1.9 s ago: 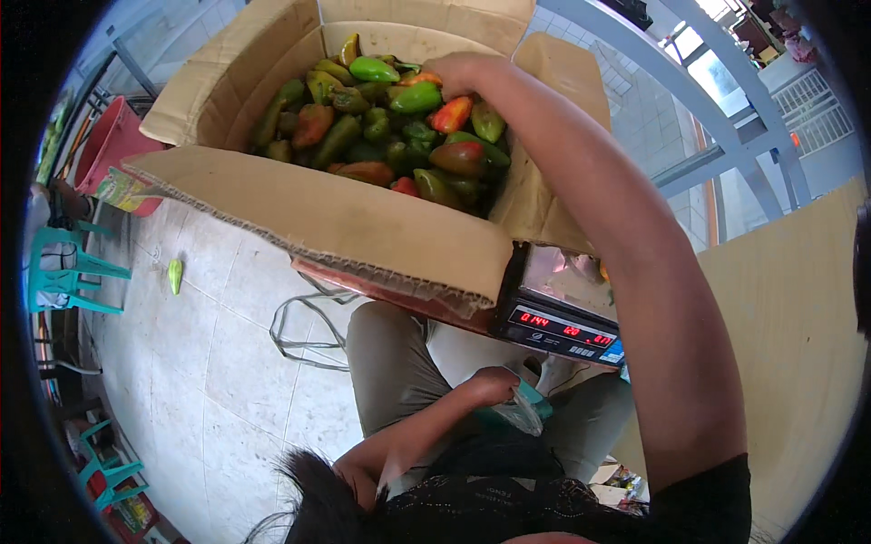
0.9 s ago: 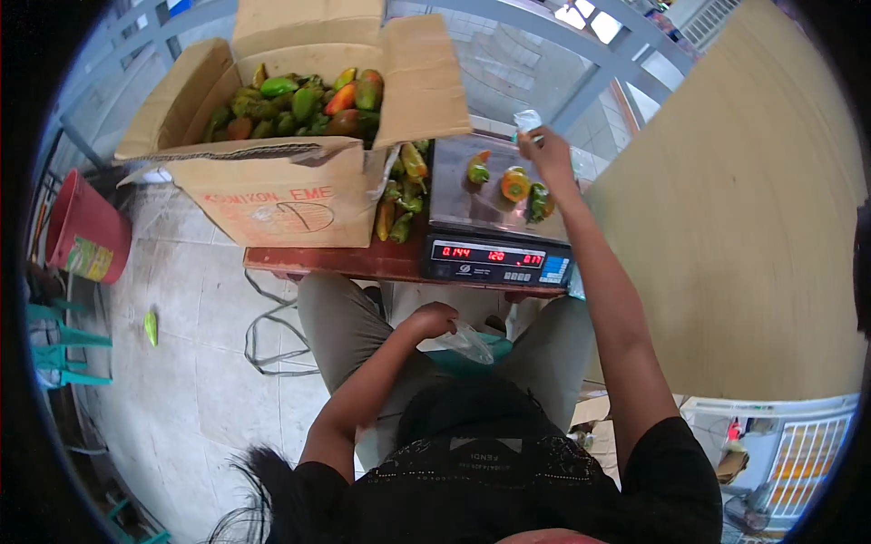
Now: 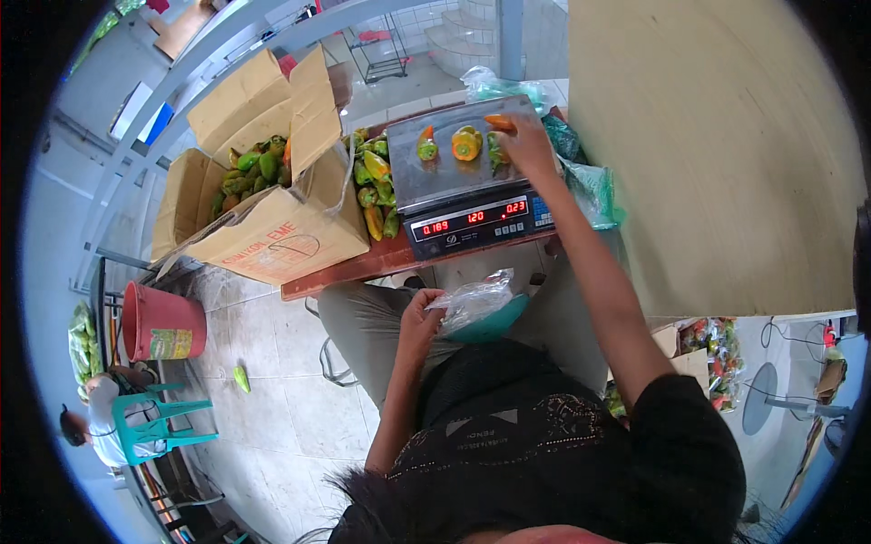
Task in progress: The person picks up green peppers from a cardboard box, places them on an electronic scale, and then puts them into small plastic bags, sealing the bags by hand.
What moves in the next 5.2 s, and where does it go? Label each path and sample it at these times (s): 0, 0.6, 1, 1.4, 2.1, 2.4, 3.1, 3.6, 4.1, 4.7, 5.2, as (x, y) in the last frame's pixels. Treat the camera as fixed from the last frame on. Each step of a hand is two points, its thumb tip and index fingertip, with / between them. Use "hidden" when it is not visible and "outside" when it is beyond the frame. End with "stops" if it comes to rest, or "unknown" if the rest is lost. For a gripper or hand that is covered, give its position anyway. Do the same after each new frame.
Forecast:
plump yellow-orange pepper: (467, 143) (467, 143) (467, 143) (467, 143) (476, 139) (462, 257) (488, 284) (492, 247) (480, 242) (474, 266) (500, 237)
green pepper: (497, 151) (497, 151) (497, 151) (487, 181) (467, 243) (454, 281) (483, 307) (482, 280) (475, 273) (474, 294) (477, 297)
small clear plastic bag: (474, 301) (458, 301) (450, 292) (464, 290) (466, 286) (453, 285) (443, 247) (441, 235) (440, 248) (427, 255) (478, 237)
left hand: (444, 307)/(443, 297) (426, 312)/(430, 303) (432, 311)/(436, 288) (446, 306)/(447, 287) (448, 303)/(448, 284) (441, 290)/(438, 269) (466, 292)/(470, 265) (457, 293)/(447, 290) (462, 283)/(456, 276) (450, 245)/(447, 240) (498, 279)/(489, 260)
right hand: (498, 135)/(506, 113) (475, 281)/(469, 269) (489, 186)/(497, 166) (457, 158)/(472, 124) (475, 150)/(480, 127) (497, 263)/(465, 229) (498, 266)/(469, 264) (521, 232)/(478, 226) (504, 239)/(474, 232) (481, 270)/(465, 251) (530, 228)/(498, 227)

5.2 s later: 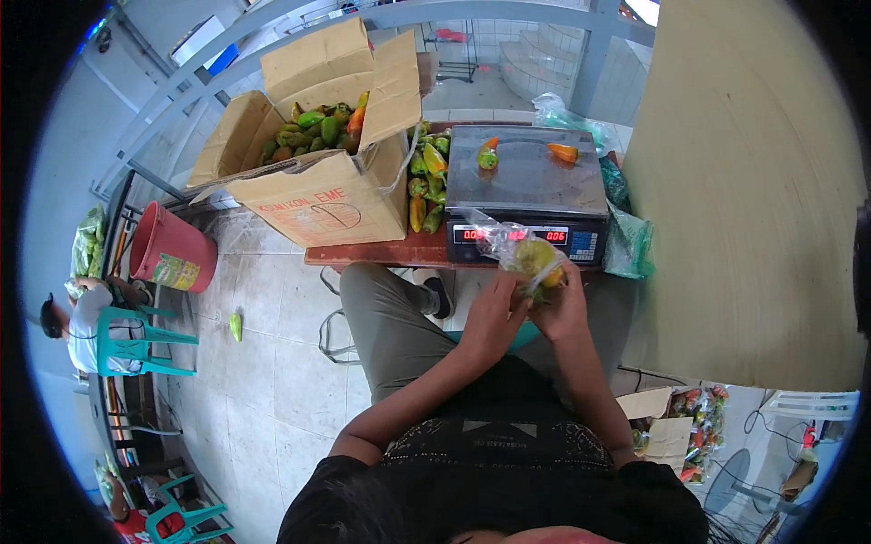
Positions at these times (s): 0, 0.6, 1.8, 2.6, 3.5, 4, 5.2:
small orange pepper: (563, 152) (563, 152) (563, 143) (514, 197) hidden hidden hidden
plump yellow-orange pepper: (539, 260) (505, 295) (476, 304) hidden hidden hidden (495, 298)
green pepper with orange tip: (489, 155) (489, 155) (489, 155) (502, 212) hidden hidden hidden
small clear plastic bag: (517, 254) (501, 301) (492, 299) (500, 301) (494, 307) (513, 320) (494, 275)
left hand: (525, 299)/(522, 278) (492, 285)/(491, 285) (469, 285)/(470, 287) (478, 284)/(479, 288) (520, 314)/(513, 310) (496, 308)/(493, 304) (459, 277)/(458, 194)
right hand: (566, 259)/(537, 251) (499, 294)/(511, 286) (559, 148)/(566, 135) (516, 200)/(511, 192) (524, 302)/(509, 305) (514, 335)/(519, 310) (523, 267)/(533, 253)

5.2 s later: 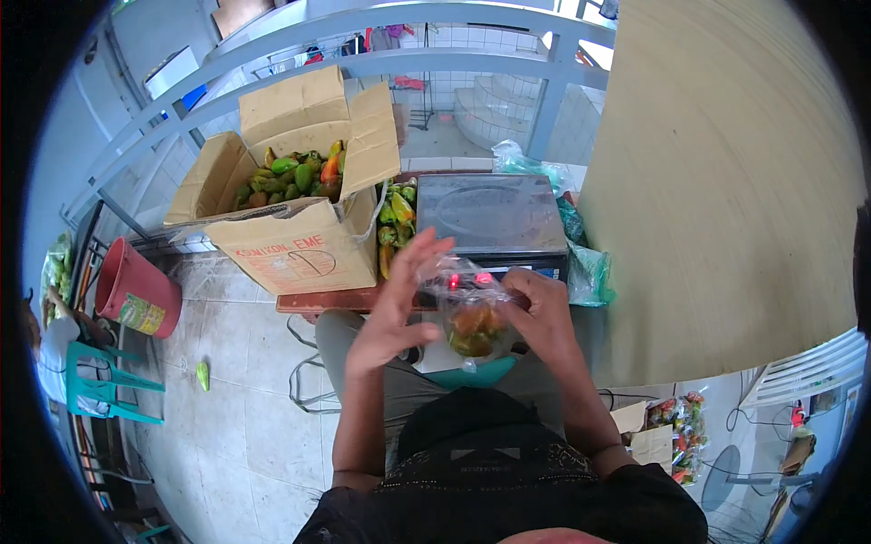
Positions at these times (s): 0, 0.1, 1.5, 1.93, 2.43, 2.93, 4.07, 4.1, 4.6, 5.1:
plump yellow-orange pepper: (475, 335) hidden hidden hidden hidden hidden hidden hidden hidden (516, 373)
small clear plastic bag: (472, 313) (457, 299) (488, 288) (497, 294) (483, 291) (483, 285) (482, 310) (474, 320) (476, 339) (513, 355)
left hand: (447, 315)/(439, 240) (485, 329)/(476, 283) (482, 290)/(491, 306) (477, 301)/(483, 311) (467, 295)/(471, 307) (469, 295)/(472, 307) (462, 316)/(464, 308) (463, 317)/(465, 307) (459, 338)/(463, 326) (507, 328)/(506, 324)
right hand: (499, 304)/(507, 291) (484, 308)/(491, 294) (514, 266)/(510, 251) (528, 243)/(529, 225) (510, 257)/(525, 257) (518, 253)/(525, 227) (501, 287)/(500, 253) (480, 302)/(473, 267) (494, 343)/(497, 333) (515, 297)/(505, 295)

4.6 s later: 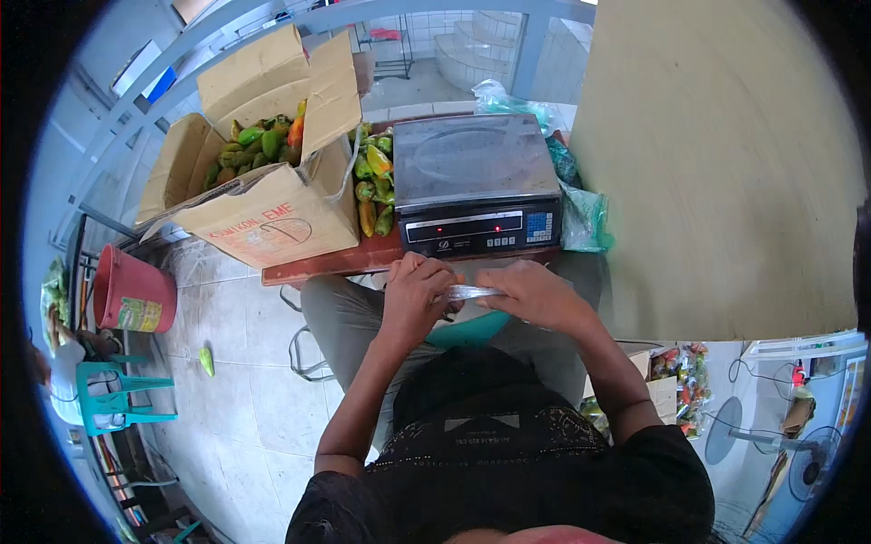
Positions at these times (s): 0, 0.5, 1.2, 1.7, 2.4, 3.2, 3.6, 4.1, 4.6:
plump yellow-orange pepper: hidden (508, 333) hidden hidden (538, 264) (480, 333) (534, 248) hidden hidden
small clear plastic bag: (464, 295) (504, 314) (448, 255) (480, 292) (519, 252) (488, 313) (518, 248) (458, 238) (490, 262)
left hand: (447, 295)/(450, 281) (493, 286)/(493, 280) (428, 249)/(420, 254) (468, 286)/(463, 267) (471, 234)/(475, 224) (489, 274)/(494, 255) (465, 234)/(462, 237) (454, 244)/(447, 245) (485, 251)/(477, 247)
right hand: (483, 300)/(486, 289) (503, 247)/(493, 246) (440, 288)/(439, 294) (498, 264)/(493, 257) (495, 242)/(465, 261) (516, 255)/(512, 255) (490, 250)/(464, 247) (468, 262)/(464, 275) (497, 238)/(504, 239)

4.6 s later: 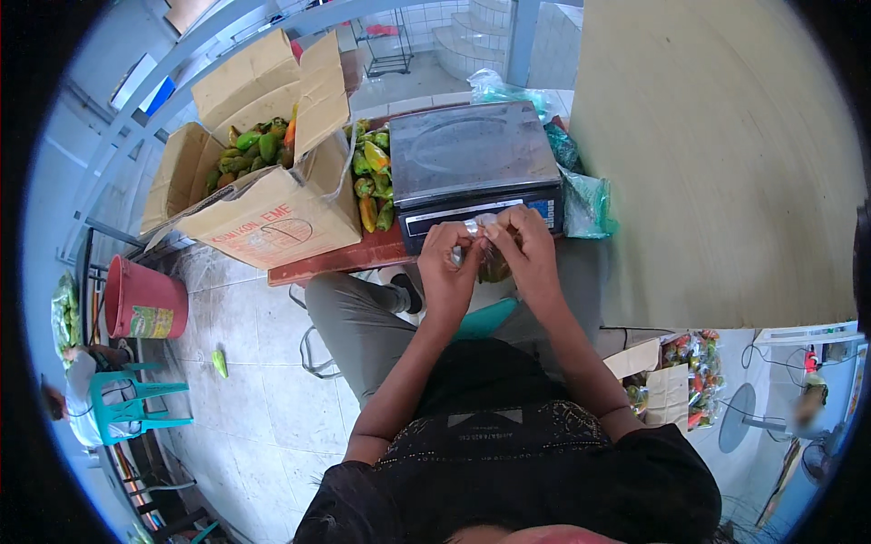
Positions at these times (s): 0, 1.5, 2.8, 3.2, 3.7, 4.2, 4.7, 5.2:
small clear plastic bag: (487, 254) (482, 254) (481, 284) (549, 325) (622, 393) hidden hidden hidden
left hand: (482, 243)/(474, 239) (480, 249)/(476, 238) (468, 254)/(469, 255) (507, 285)/(507, 279) (414, 297)/(413, 294) (432, 292)/(432, 290) stops
right hand: (493, 230)/(500, 230) (494, 244)/(492, 239) (487, 268)/(486, 257) (559, 294)/(552, 288) (620, 375)/(621, 376) (621, 400)/(624, 400) (617, 405)/(620, 404) (614, 403)/(619, 399)

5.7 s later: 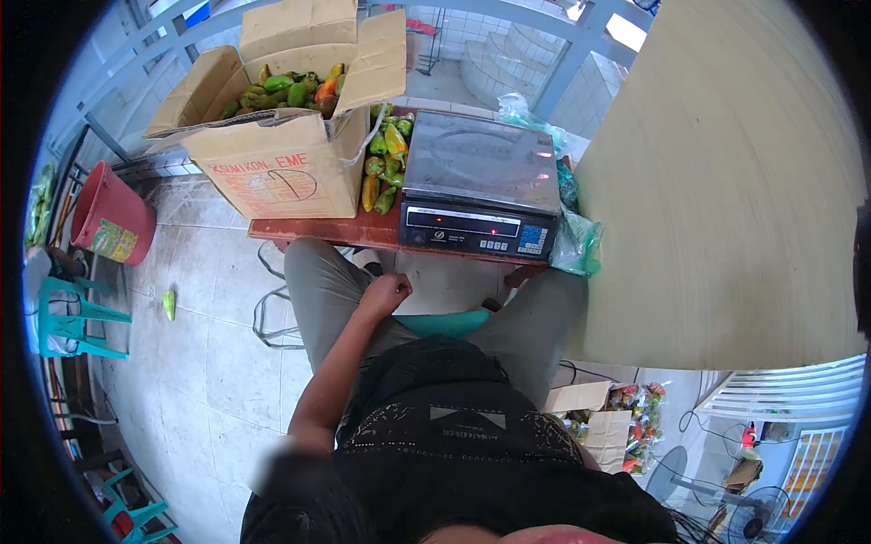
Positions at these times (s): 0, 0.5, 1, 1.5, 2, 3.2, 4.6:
second clear plastic bag: hidden hidden hidden hidden hidden (559, 243) (581, 215)
right hand: (549, 434)/(554, 428) (565, 350)/(569, 353) (560, 269)/(574, 258) (566, 266)/(581, 258) (577, 261)/(575, 257) (560, 253)/(567, 246) (624, 203)/(622, 207)

